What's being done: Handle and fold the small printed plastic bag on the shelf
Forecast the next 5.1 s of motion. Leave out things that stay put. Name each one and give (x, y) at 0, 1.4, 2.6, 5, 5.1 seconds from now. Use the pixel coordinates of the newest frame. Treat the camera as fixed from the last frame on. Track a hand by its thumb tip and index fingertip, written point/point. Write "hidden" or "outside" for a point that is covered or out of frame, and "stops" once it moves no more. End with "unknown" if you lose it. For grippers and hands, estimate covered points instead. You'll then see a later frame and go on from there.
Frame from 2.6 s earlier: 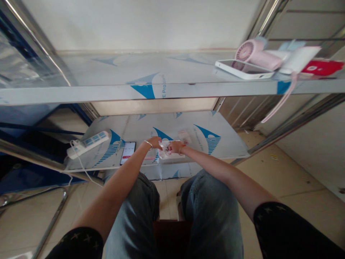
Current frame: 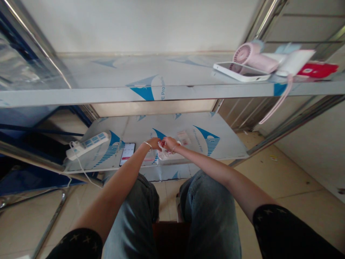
right hand: (163, 146)/(162, 146) (168, 153)/(166, 152) unknown

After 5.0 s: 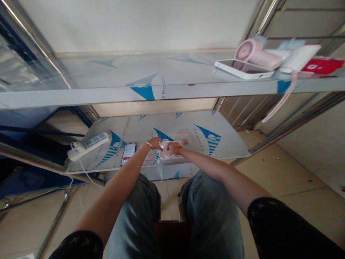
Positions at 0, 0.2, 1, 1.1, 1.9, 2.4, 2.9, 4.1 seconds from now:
small clear plastic bag: (164, 146) (164, 145) (163, 145) (163, 145) (168, 136) (172, 135) stops
left hand: (161, 151)/(162, 144) (161, 151)/(162, 144) (161, 149)/(162, 145) (161, 148)/(162, 144) (171, 134)/(165, 136) (170, 133)/(168, 134) stops

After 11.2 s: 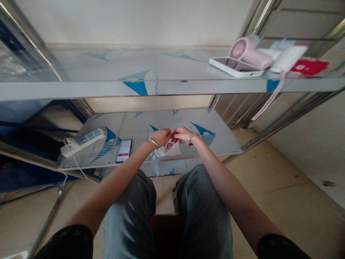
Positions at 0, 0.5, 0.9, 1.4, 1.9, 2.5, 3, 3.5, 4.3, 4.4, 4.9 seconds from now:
small clear plastic bag: (172, 139) (171, 139) (171, 139) (170, 138) (169, 138) (166, 138) (169, 137) (167, 137) stops
left hand: (172, 134)/(170, 137) (171, 137)/(172, 137) (169, 137)/(171, 138) (169, 136)/(170, 138) (168, 136)/(167, 139) (161, 134)/(160, 135) (168, 135)/(167, 137) (169, 144)/(169, 134) (172, 144)/(168, 134) (171, 143)/(168, 134) (165, 141)/(163, 134)

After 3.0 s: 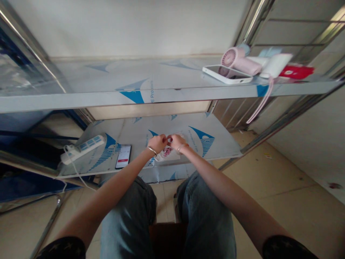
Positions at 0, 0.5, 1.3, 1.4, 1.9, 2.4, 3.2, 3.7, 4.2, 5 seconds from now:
small clear plastic bag: (167, 142) (166, 142) (165, 143) (165, 142) (163, 143) (163, 147) (162, 147) stops
left hand: (166, 140)/(166, 142) (167, 149)/(167, 139) (170, 149)/(167, 139) (170, 148)/(166, 139) (164, 146)/(161, 139) (163, 153)/(163, 146) (161, 153)/(161, 146) (157, 151)/(156, 146) stops
right hand: (167, 143)/(166, 140) (167, 146)/(165, 141) (170, 143)/(165, 141) (170, 142)/(166, 141) (171, 146)/(169, 144) (168, 158)/(166, 156) (163, 156)/(164, 156) (162, 143)/(161, 143) (158, 142)/(159, 143) (164, 153)/(164, 153)

